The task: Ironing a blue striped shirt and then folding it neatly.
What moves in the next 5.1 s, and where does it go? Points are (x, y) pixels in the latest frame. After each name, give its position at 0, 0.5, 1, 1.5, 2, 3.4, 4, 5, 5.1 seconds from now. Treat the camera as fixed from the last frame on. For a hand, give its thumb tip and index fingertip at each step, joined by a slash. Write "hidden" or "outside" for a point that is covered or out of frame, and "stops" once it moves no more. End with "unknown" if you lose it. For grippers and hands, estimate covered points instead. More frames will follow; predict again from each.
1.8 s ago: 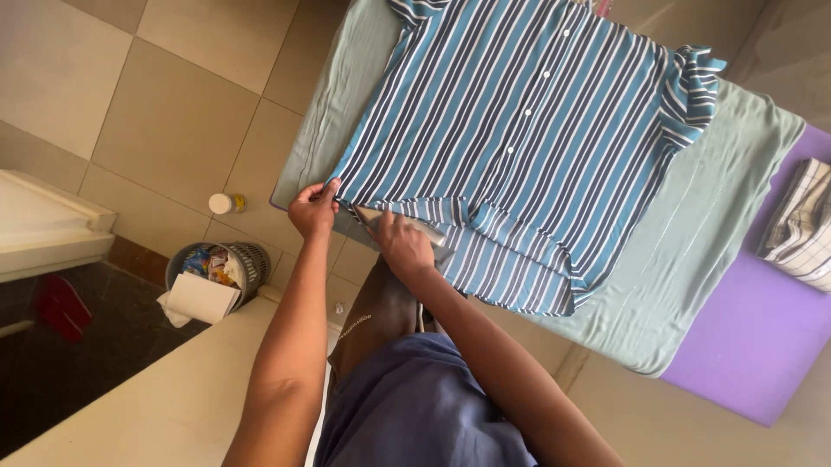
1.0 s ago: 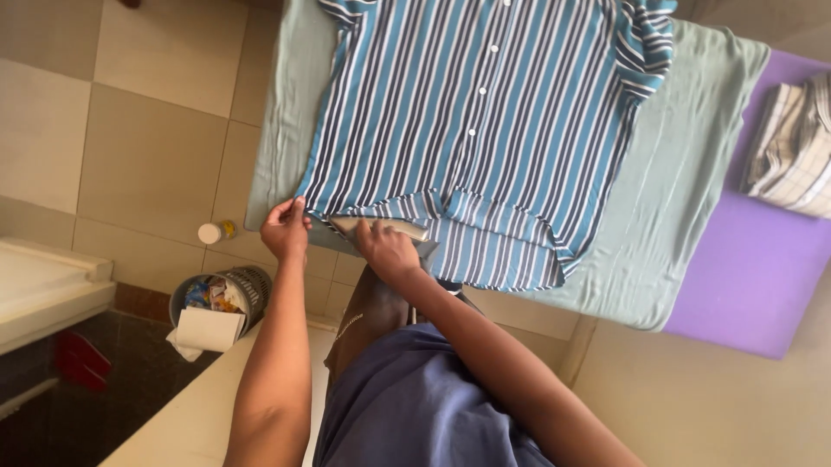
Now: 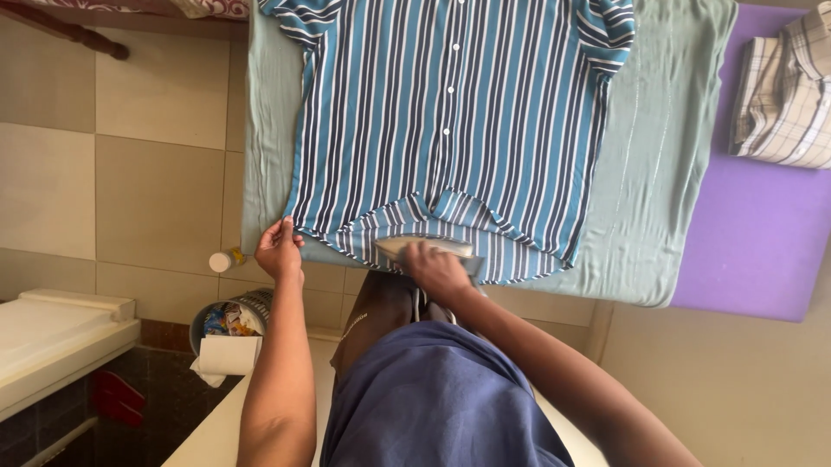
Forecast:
blue striped shirt: (448, 114) (451, 119) (458, 129) (444, 122) stops
clothes iron: (426, 254) (443, 271) (348, 247) (432, 260) (526, 278) (502, 194) (522, 186) (575, 125) (575, 141)
left hand: (288, 218)/(287, 219) (284, 222)/(284, 224) (287, 229)/(285, 230) (290, 238)/(287, 235) (436, 269)/(442, 234) (432, 244)/(454, 228) (473, 252)/(485, 233) (489, 274)/(510, 239) (488, 273)/(509, 239)
right hand: (426, 273)/(417, 242) (429, 290)/(431, 264) (322, 253)/(335, 240) (411, 271)/(418, 249) (525, 261)/(546, 274) (501, 191)/(518, 194) (523, 174)/(541, 184) (581, 97)/(603, 109) (579, 115)/(601, 130)

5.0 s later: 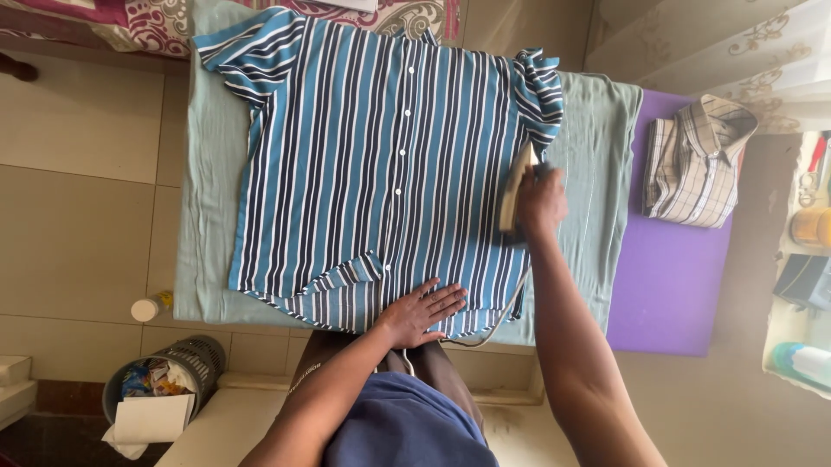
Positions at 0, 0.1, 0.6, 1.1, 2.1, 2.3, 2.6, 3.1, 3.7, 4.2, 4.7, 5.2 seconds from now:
blue striped shirt: (397, 179) (397, 179) (398, 187) (395, 190) (396, 192) (396, 192) (396, 192) (396, 192) (396, 196) (393, 199) (392, 200) (386, 202)
clothes iron: (523, 192) (523, 208) (462, 299) (460, 309) (502, 279) (500, 281) (497, 295) (449, 316) (438, 316) (406, 294) (434, 295) (341, 250)
left hand: (444, 336)/(464, 300) (443, 335)/(463, 301) (358, 297)/(356, 275) (358, 295)/(351, 264) (458, 309)/(462, 302) (443, 335)/(440, 326) (387, 321)/(371, 312) (382, 314)/(377, 320) (381, 318)/(376, 322) (379, 322)/(374, 325) (365, 313)/(366, 295) (274, 325)/(263, 320)
right hand: (528, 167)/(548, 179) (527, 185)/(546, 199) (449, 323)/(456, 305) (441, 330)/(463, 316) (490, 279)/(518, 280) (488, 282)/(517, 283) (477, 307)/(499, 297) (426, 331)/(443, 316) (419, 333)/(439, 318) (405, 269)/(407, 298) (441, 268)/(442, 292) (341, 225)/(343, 250)

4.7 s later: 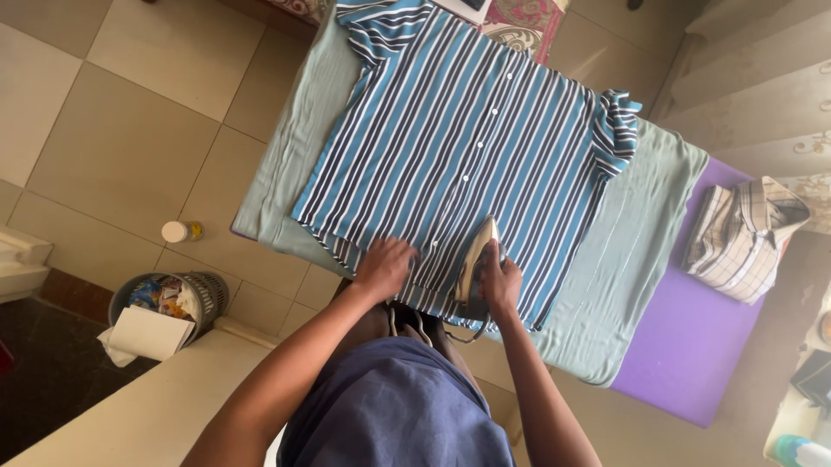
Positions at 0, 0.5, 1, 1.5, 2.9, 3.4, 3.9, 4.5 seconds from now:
clothes iron: (479, 267) (402, 201) (374, 182) (369, 150) (541, 203) (544, 305) (673, 366) (706, 390)
left hand: (405, 271)/(411, 254) (326, 251)/(317, 245) (302, 214)/(286, 211) (305, 221)/(289, 213) (447, 261)/(451, 217) (449, 263)/(454, 220) (447, 265)/(447, 225) (447, 266)/(449, 228)
right hand: (494, 242)/(486, 267) (418, 178)/(408, 204) (399, 168)/(387, 181) (384, 139)/(367, 161) (554, 183)/(532, 208) (553, 297)/(544, 311) (662, 375)/(663, 387) (686, 392)/(682, 401)

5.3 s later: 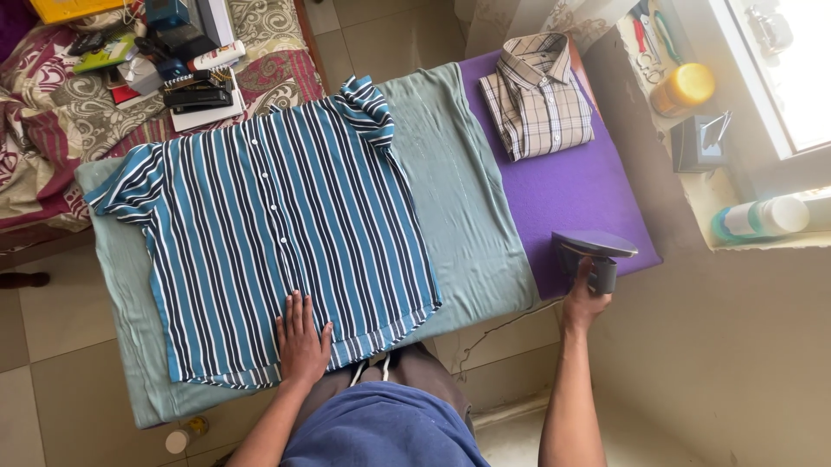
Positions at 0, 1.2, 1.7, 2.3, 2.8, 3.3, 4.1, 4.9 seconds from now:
blue striped shirt: (282, 237) (295, 230) (254, 234) (177, 338) (188, 342) (176, 354) (173, 366) (97, 330)
clothes iron: (590, 258) (606, 246) (595, 246) stops
left hand: (328, 323)/(304, 295) (406, 144)/(383, 131) (317, 150)/(317, 148) (178, 355)/(174, 336) (214, 387)/(219, 378) (202, 400)/(180, 376) (17, 419)/(28, 408) outside
right hand: (587, 261)/(590, 261) (581, 252)/(601, 254) (417, 186)/(398, 191) (215, 309)/(179, 296) (234, 417)/(210, 438) (218, 303)/(155, 301) (183, 283)/(157, 269) (203, 116)/(187, 93)

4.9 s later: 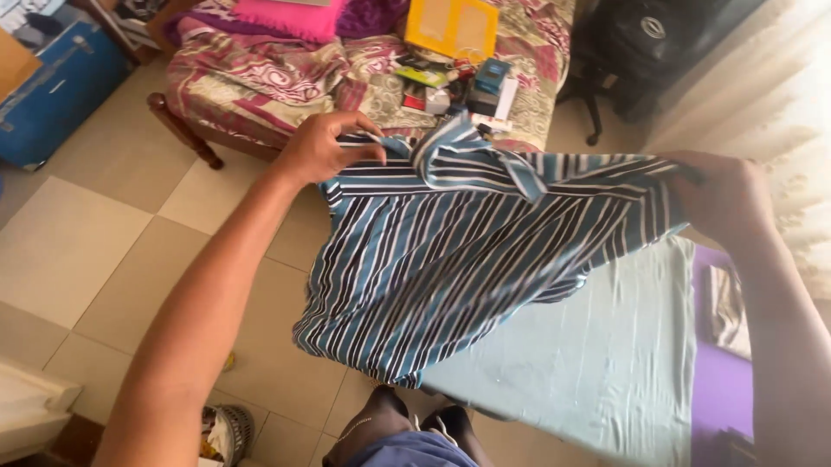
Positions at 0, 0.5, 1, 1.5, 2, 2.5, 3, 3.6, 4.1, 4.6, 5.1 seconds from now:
blue striped shirt: (441, 246) (456, 363) (490, 301) (517, 254) (504, 274) (505, 265) (502, 273) (493, 279) (508, 282) (516, 291) (489, 274)
left hand: (374, 149)/(371, 132) (348, 287)/(364, 291) (452, 184)/(440, 178) (455, 143)/(455, 136) (423, 201)/(411, 176) (412, 189)/(410, 184) (391, 194)/(380, 195) (362, 182)/(359, 182) (645, 326)/(639, 311) (625, 281)/(616, 281) (510, 235)/(497, 240)
right hand: (667, 181)/(663, 162) outside/(806, 446) (643, 249)/(642, 253) (648, 218)/(647, 219) (620, 270)/(649, 285) (645, 273)/(646, 279) (636, 298)/(633, 302) (672, 304)/(655, 306) (566, 415)/(575, 428) (547, 436)/(560, 443) (492, 418)/(498, 412)

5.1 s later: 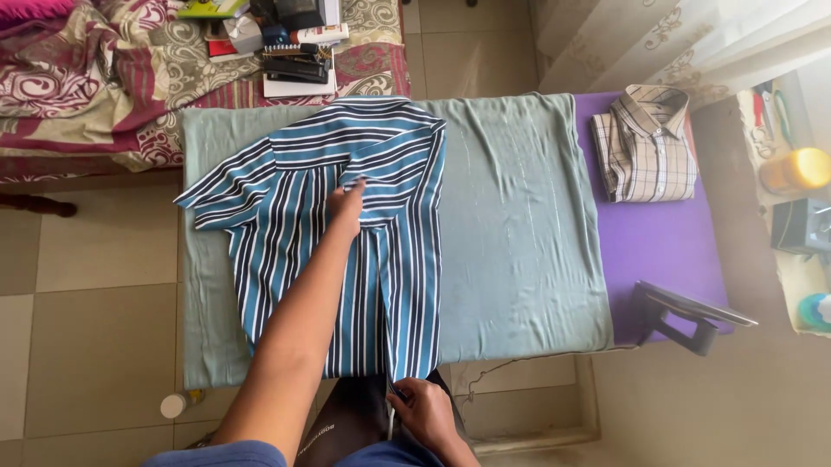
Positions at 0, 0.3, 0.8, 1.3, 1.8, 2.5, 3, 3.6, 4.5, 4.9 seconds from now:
blue striped shirt: (348, 240) (329, 241) (302, 243) (329, 241) (341, 238) (338, 239) (327, 254) (333, 257) (331, 265) (309, 278)
left hand: (365, 178)/(359, 188) (316, 148)/(328, 162) (259, 158)/(265, 151) (296, 155)/(272, 142) (382, 121)/(377, 115) (294, 178)/(285, 179) (348, 295)/(352, 286) (313, 257)/(318, 252) (307, 352)/(287, 339) (311, 403)/(302, 394)
right hand: (390, 397)/(397, 385) (362, 398)/(370, 390) (317, 402)/(320, 395) (374, 380)/(388, 377) (407, 377)/(411, 387) (399, 383)/(407, 382) (402, 340)/(408, 348) (411, 238)/(415, 240) (391, 131)/(398, 126) (276, 241)/(275, 227)

